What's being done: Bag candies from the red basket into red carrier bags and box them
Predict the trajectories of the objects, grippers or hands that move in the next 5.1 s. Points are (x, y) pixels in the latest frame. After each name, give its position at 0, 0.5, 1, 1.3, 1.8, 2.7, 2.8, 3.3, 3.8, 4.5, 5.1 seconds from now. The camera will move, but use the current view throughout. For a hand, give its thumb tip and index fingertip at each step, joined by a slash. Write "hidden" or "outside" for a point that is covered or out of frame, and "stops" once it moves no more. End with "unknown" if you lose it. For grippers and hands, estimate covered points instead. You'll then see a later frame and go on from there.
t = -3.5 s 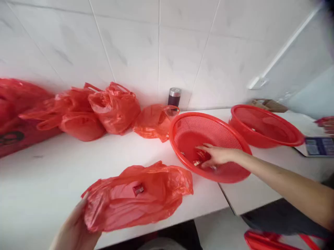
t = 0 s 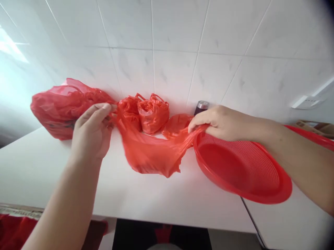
red plastic carrier bag: hidden hidden (126, 161) (111, 153) (142, 164) (145, 161) (146, 158) (148, 153) stops
left hand: (111, 108)/(113, 111) (154, 121)/(159, 109) (151, 117)/(149, 133) (153, 141)/(156, 143) (142, 138)/(152, 133) (142, 146)/(143, 150) (141, 145)/(142, 147) (140, 145)/(140, 145) (140, 148)/(139, 147) (138, 148)/(139, 148) (134, 144)/(134, 145)
right hand: (204, 124)/(194, 130) (182, 111)/(175, 114) (159, 121)/(158, 123) (155, 127)/(149, 122) (149, 136)/(149, 142) (158, 150)/(160, 151) (160, 148)/(161, 149) (165, 145)/(166, 146) (157, 149)/(163, 149) (162, 154)/(162, 150) (158, 154)/(164, 150)

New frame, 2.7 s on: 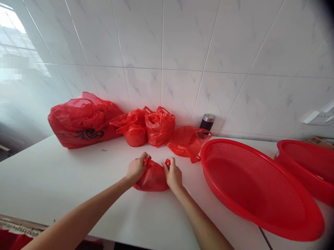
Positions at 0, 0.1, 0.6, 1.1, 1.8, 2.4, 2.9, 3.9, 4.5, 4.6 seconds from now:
red plastic carrier bag: (153, 176) (153, 173) (156, 165) (154, 165) (155, 168) (155, 167) (159, 163) (44, 174) (62, 174) (62, 174)
left hand: (148, 158)/(148, 162) (147, 156)/(148, 159) (146, 157)/(146, 157) (145, 159)/(145, 159) (143, 159)/(144, 160) (140, 155)/(140, 157) (136, 149)/(137, 147) (43, 164)/(38, 164) (117, 162)/(116, 155) (130, 164)/(130, 158)
right hand: (165, 163)/(166, 165) (166, 161)/(168, 162) (171, 158)/(172, 159) (163, 162)/(169, 162) (168, 167)/(168, 164) (164, 167)/(170, 163) (167, 163)/(175, 161) (171, 160)/(175, 159) (183, 157)/(182, 154) (184, 158)/(182, 157)

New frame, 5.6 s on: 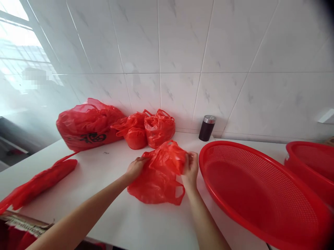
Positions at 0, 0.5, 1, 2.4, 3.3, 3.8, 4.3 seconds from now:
red plastic carrier bag: (154, 184) (158, 176) hidden (196, 219) (227, 241) (207, 232) (186, 223)
red plastic carrier bag: (170, 157) (189, 152) (187, 153) (177, 154) stops
red plastic basket: (312, 167) (312, 167) (312, 167) hidden (241, 175) (255, 179) (255, 174)
handful of wrapped candies: hidden hidden hidden hidden (237, 165) (249, 185) (247, 183)
left hand: (144, 164)/(151, 159) (159, 201)/(161, 181) unknown
right hand: (185, 157)/(184, 156) (197, 158)/(205, 155) (196, 156)/(199, 154) unknown

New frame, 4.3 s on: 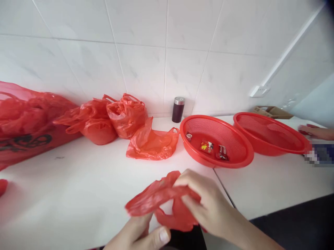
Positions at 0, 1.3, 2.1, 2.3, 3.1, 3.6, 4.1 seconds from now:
red plastic carrier bag: (164, 201) (178, 170) (155, 187) (155, 187) (167, 224) (168, 202) (174, 191)
handful of wrapped candies: (211, 149) (211, 149) (211, 149) (211, 149) (211, 149) (206, 149) (203, 150)
left hand: (164, 231)/(169, 201) (158, 178)/(149, 172) (133, 177)/(129, 179) (131, 190)/(124, 190) (126, 221)/(141, 200) (137, 208)/(137, 171) (145, 181)/(144, 162)
right hand: (184, 196)/(174, 191) (204, 205)/(195, 201) (179, 171)/(177, 171) (178, 185)/(176, 179) (206, 144)/(199, 132) unknown

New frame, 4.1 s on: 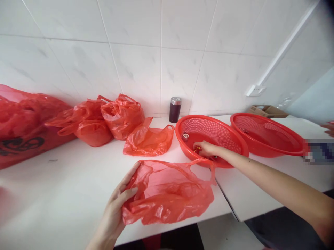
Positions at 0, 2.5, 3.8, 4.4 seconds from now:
red plastic carrier bag: (168, 193) (170, 195) (163, 203) (154, 185)
handful of wrapped candies: (199, 150) (168, 185) (164, 191) hidden
left hand: (138, 184)/(138, 164) (134, 213)/(121, 188) (120, 208)/(122, 202) (74, 167)/(74, 164)
right hand: (198, 156)/(195, 151) (203, 161)/(202, 158) (206, 175)/(197, 165) (215, 139)/(214, 130)

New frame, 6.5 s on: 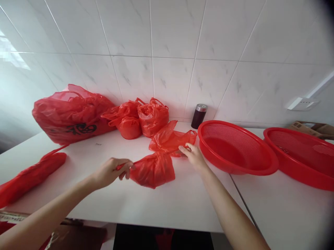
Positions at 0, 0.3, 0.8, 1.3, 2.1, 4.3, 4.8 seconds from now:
red plastic carrier bag: (154, 170) (156, 170) (161, 168) (161, 167) (162, 171) (64, 171) (64, 171)
red plastic carrier bag: (172, 140) (172, 140) (172, 140) (172, 140) (172, 140) (170, 170) (170, 170)
left hand: (135, 164)/(136, 173) (136, 157)/(140, 163) (151, 147)/(151, 152) (150, 153)/(149, 154) (157, 167)/(160, 159) (152, 159)/(150, 151) (151, 159)/(151, 152)
right hand: (177, 148)/(186, 153) (172, 150)/(176, 155) (172, 153)/(174, 156) (173, 155)/(175, 156) (177, 156)/(179, 159) unknown

